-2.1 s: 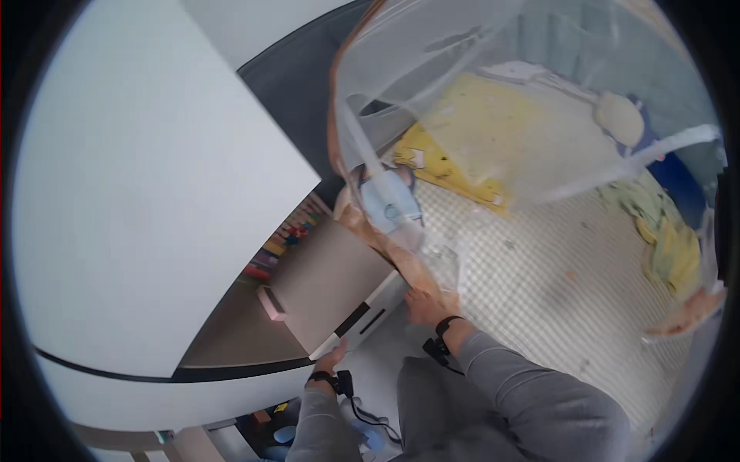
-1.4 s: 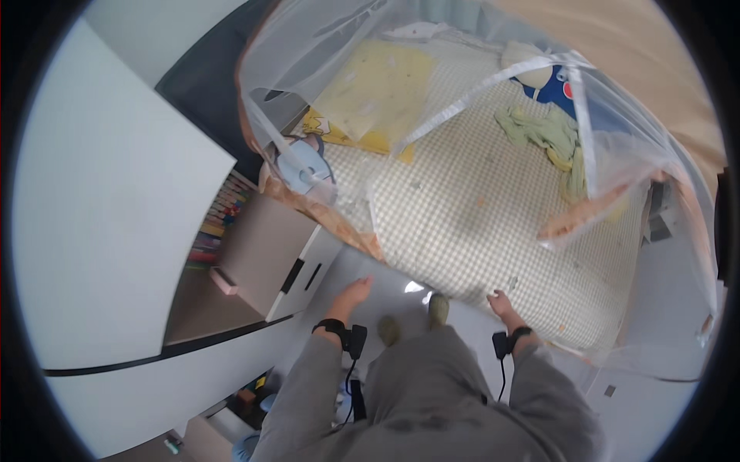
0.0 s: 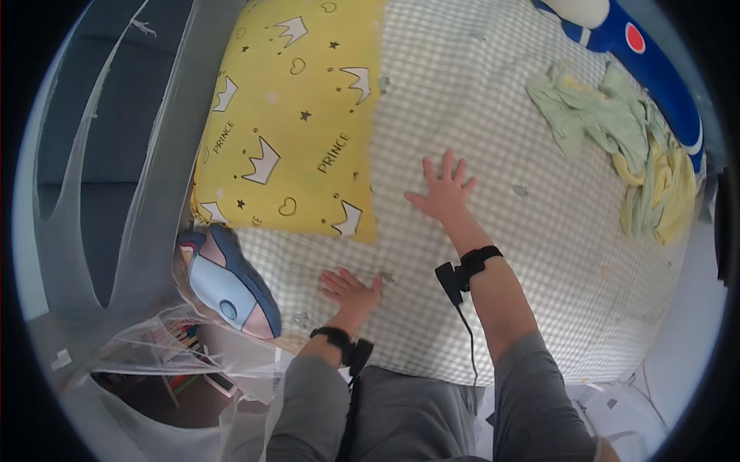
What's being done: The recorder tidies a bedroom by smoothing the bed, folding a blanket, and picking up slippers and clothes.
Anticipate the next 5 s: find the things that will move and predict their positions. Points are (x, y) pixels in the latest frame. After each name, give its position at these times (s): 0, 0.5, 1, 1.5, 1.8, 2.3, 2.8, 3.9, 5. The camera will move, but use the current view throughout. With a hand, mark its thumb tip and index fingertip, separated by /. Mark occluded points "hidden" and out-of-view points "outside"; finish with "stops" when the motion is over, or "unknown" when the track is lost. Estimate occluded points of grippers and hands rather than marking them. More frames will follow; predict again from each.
yellow crown-print pillow: (295, 115) (291, 111) (353, 142) (390, 130) (388, 128) (300, 114) (300, 109) (304, 86) (307, 92)
left hand: (377, 282)/(338, 274) (258, 205)/(276, 198) (326, 223)/(347, 203) (308, 210)/(290, 216) (281, 141)/(268, 157) (206, 144)/(208, 155) (207, 145)/(209, 151) (272, 120)/(246, 107) (400, 237)/(387, 205)
right hand: (412, 196)/(430, 160) (405, 194)/(424, 159) (481, 98)/(466, 114) (467, 133)/(468, 132) (450, 129)/(457, 125) (348, 110)/(357, 104) (339, 109)/(353, 107) (362, 44)/(365, 19) (383, 303)/(376, 278)

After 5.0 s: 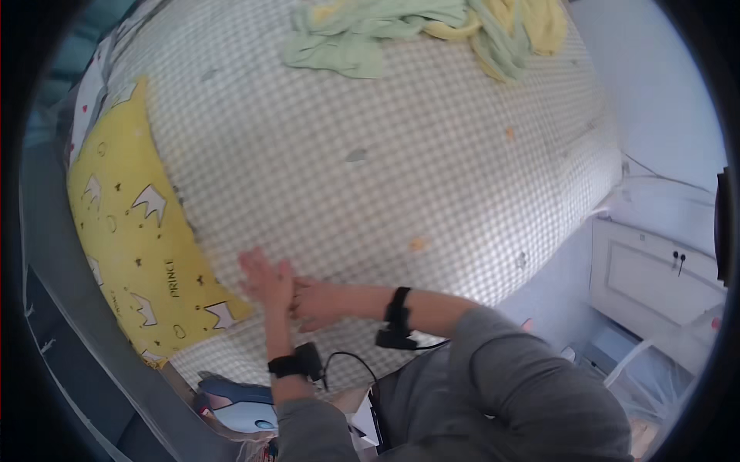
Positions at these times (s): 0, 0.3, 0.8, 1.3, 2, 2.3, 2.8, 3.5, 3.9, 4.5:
yellow and green blanket: (434, 29) (434, 29) (434, 29) (434, 29) (434, 29) (434, 29) (434, 29) (513, 70) (517, 81) (569, 70)
left hand: (285, 263)/(254, 249) (272, 301)/(240, 300) (467, 214)/(446, 189) (432, 226)/(418, 199) (535, 201)/(513, 184) (540, 204)/(519, 183) (495, 68)/(477, 46) (555, 243)/(547, 239) (526, 129)/(514, 124) (582, 17)/(570, 11)
right hand: (309, 331)/(290, 314) (495, 190)/(511, 173) (484, 156)/(501, 131) (527, 149)/(530, 124) (603, 167)/(606, 167) (590, 135)/(595, 128) (551, 123)/(555, 97) (567, 103)/(560, 96) (566, 163)/(560, 125) (639, 62)/(639, 51)

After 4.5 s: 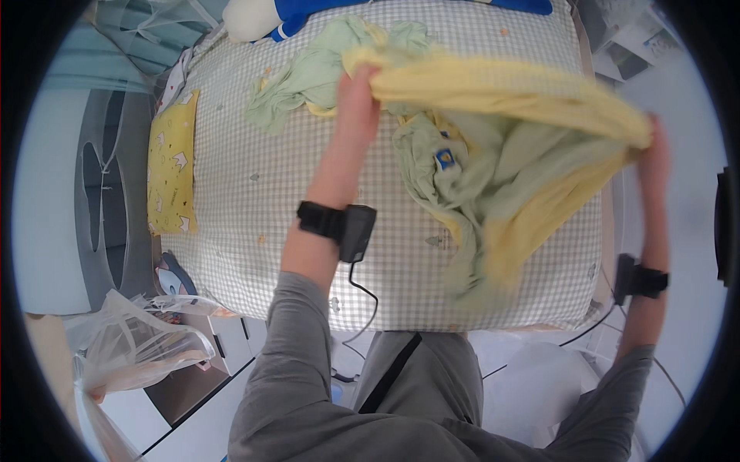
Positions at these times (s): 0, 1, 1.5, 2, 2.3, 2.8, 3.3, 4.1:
yellow and green blanket: (474, 144) (470, 168) (493, 183) (482, 169) (474, 193) (461, 199) (439, 232) (411, 152)
left hand: (369, 72)/(375, 66) (389, 139)/(375, 123) (434, 272)/(435, 263) (424, 156)/(418, 153) (434, 327)/(437, 315) (412, 203)/(418, 203) (385, 277)/(375, 273) (190, 124)/(174, 116)
right hand: (638, 144)/(642, 122) (440, 277)/(445, 253) (624, 279)/(629, 269) (438, 223)/(458, 197) (483, 297)/(483, 290) (497, 315)/(496, 308) (510, 166)/(503, 141) (568, 51)/(576, 27)

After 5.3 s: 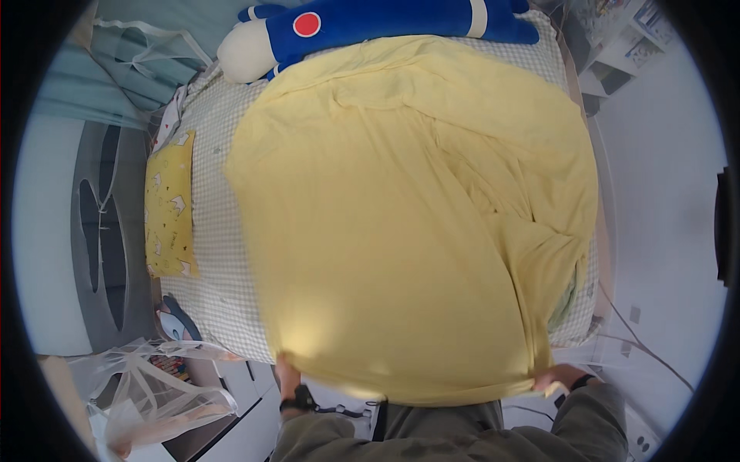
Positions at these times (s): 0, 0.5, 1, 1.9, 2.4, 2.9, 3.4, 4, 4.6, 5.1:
yellow and green blanket: (410, 219) (413, 178) (417, 166) (420, 247) (423, 245) (418, 268) (416, 223) (428, 244) (439, 217) (426, 209)
left hand: (282, 350)/(287, 343) (234, 161)/(230, 160) (343, 229)/(335, 239) (319, 244)/(308, 226) (325, 235)/(316, 237) (322, 215)/(313, 200) (260, 144)/(235, 140) (269, 260)/(272, 248) (337, 183)/(329, 160) (321, 180)/(317, 170)
right hand: (534, 385)/(532, 380) (599, 119)/(598, 101) (512, 251)/(517, 222) (524, 237)/(524, 213) (556, 239)/(555, 230) (551, 232)/(552, 212) (560, 138)/(562, 122) (575, 281)/(577, 265) (594, 239)/(598, 218) (459, 151)/(465, 143)

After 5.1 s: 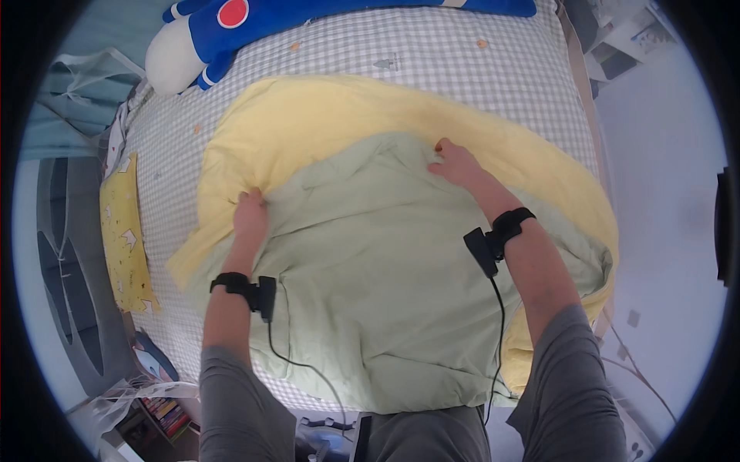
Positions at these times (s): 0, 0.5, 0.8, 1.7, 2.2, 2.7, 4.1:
yellow and green blanket: (393, 237) (370, 233) (361, 258) (410, 304) (373, 394) hidden (361, 328)
left hand: (262, 205)/(257, 194) (287, 329)/(266, 325) (327, 371)/(326, 380) (308, 419)/(302, 415) (95, 227)/(103, 217) unknown
right hand: (435, 158)/(442, 146) (441, 120)/(459, 108) (423, 131)/(438, 126) (579, 389)/(577, 380) unknown

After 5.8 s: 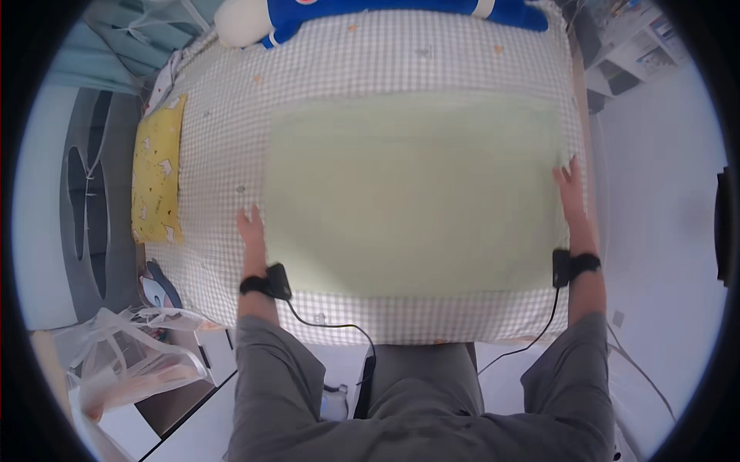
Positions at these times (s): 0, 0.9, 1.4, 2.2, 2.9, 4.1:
yellow and green blanket: (410, 194) (412, 267) (409, 247) (403, 251) (501, 245) (496, 232)
left hand: (256, 206)/(244, 208) (239, 309)/(246, 300) (284, 260)/(264, 266) (273, 268)/(263, 277) (516, 314)/(515, 277) (462, 299)/(469, 262)
right hand: (559, 168)/(574, 158) (599, 302)/(597, 290) (530, 240)/(548, 221) (489, 237)/(501, 215) (550, 281)/(530, 262) (554, 261)/(573, 243)

